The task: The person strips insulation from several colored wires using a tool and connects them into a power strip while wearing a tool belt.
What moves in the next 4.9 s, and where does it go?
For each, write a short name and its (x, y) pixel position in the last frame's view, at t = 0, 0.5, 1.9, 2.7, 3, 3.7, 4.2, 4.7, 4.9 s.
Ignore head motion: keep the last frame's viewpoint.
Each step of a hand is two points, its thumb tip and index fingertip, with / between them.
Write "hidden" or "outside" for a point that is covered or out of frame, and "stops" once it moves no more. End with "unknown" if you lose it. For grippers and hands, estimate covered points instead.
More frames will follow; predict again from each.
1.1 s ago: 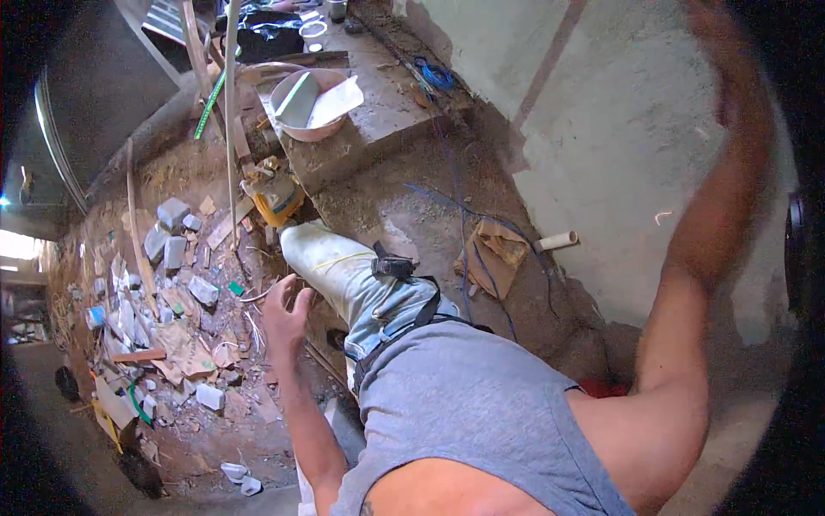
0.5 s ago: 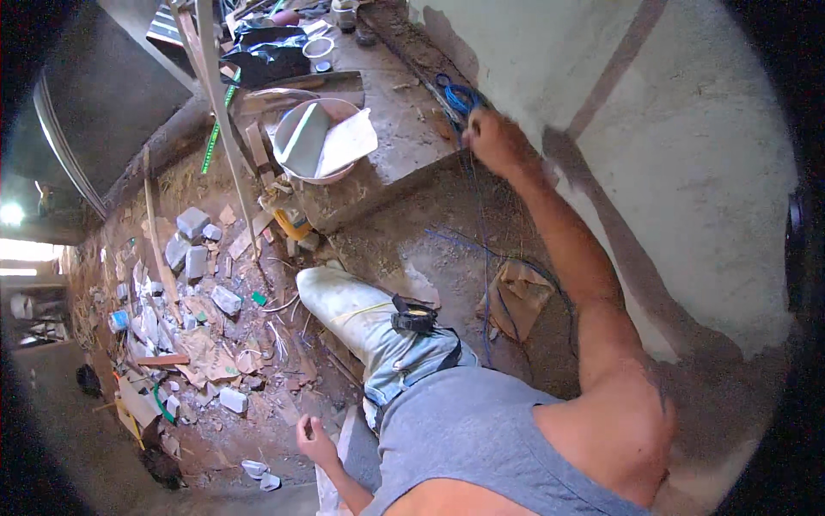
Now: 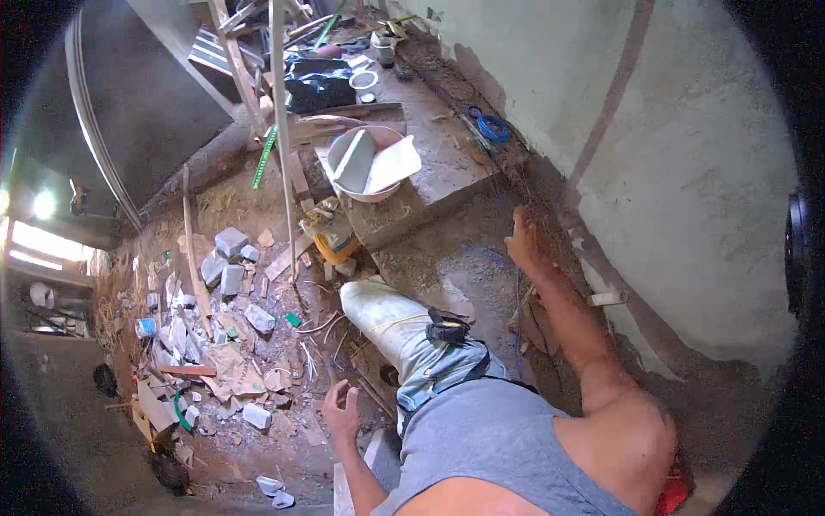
white power socket box: hidden hidden (417, 414) (412, 382) (420, 360) (416, 325) (401, 330) (436, 299) (435, 294)
blue and black wires: (513, 277) (521, 282) (447, 262) (419, 238) (430, 227) hidden hidden hidden (427, 241)
red-handled pliers: hidden hidden (469, 169) (476, 147) stops
left hand: (355, 388)/(347, 381) (365, 382)/(360, 375) (407, 415)/(416, 382) (389, 365)/(410, 358) (389, 344)/(401, 332) (430, 436)/(445, 430) (462, 395)/(453, 383) (438, 441)/(446, 409) (440, 452)/(447, 421)
right hand: (503, 230)/(515, 206) (509, 209)/(512, 210) (473, 69)/(454, 73) (444, 100)/(462, 82) (427, 323)/(391, 296) (437, 301)/(393, 294) (425, 302)/(396, 298) (455, 278)/(422, 274) (462, 269)/(427, 266)

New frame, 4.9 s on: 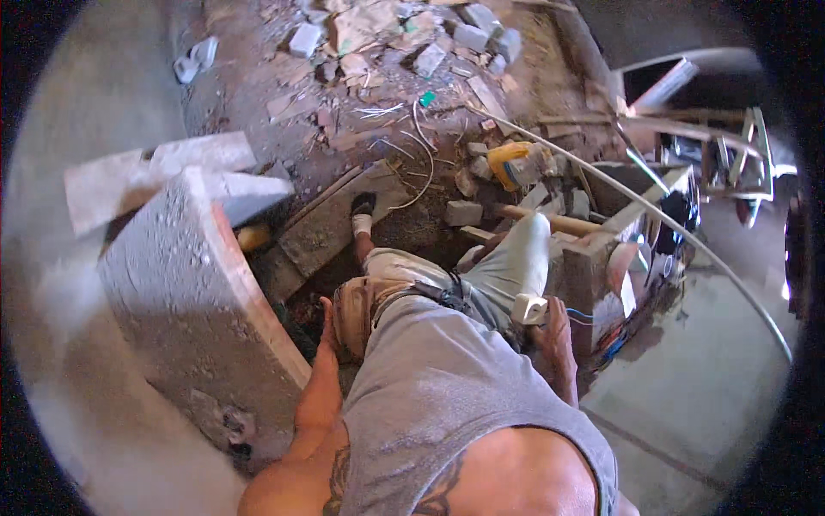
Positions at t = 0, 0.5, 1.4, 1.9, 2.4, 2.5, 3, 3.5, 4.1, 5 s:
white power socket box: (528, 310) (527, 336) (530, 313) stops
left hand: (312, 290)/(342, 288) (324, 250)/(353, 259) (357, 284)/(352, 261) (357, 285)/(348, 271) (353, 303)/(342, 309) (351, 326)/(343, 335) (351, 313)/(324, 300) (309, 290)/(299, 287) (329, 303)/(323, 310) (325, 305)/(321, 312)
right hand: (534, 327)/(541, 297) (531, 351)/(545, 319) (406, 272)/(399, 252) (371, 273)/(362, 262) (367, 277)/(363, 270) (372, 276)/(365, 269) (365, 292)/(348, 289) (371, 291)/(347, 285) (359, 305)/(350, 301) (368, 318)/(359, 317)

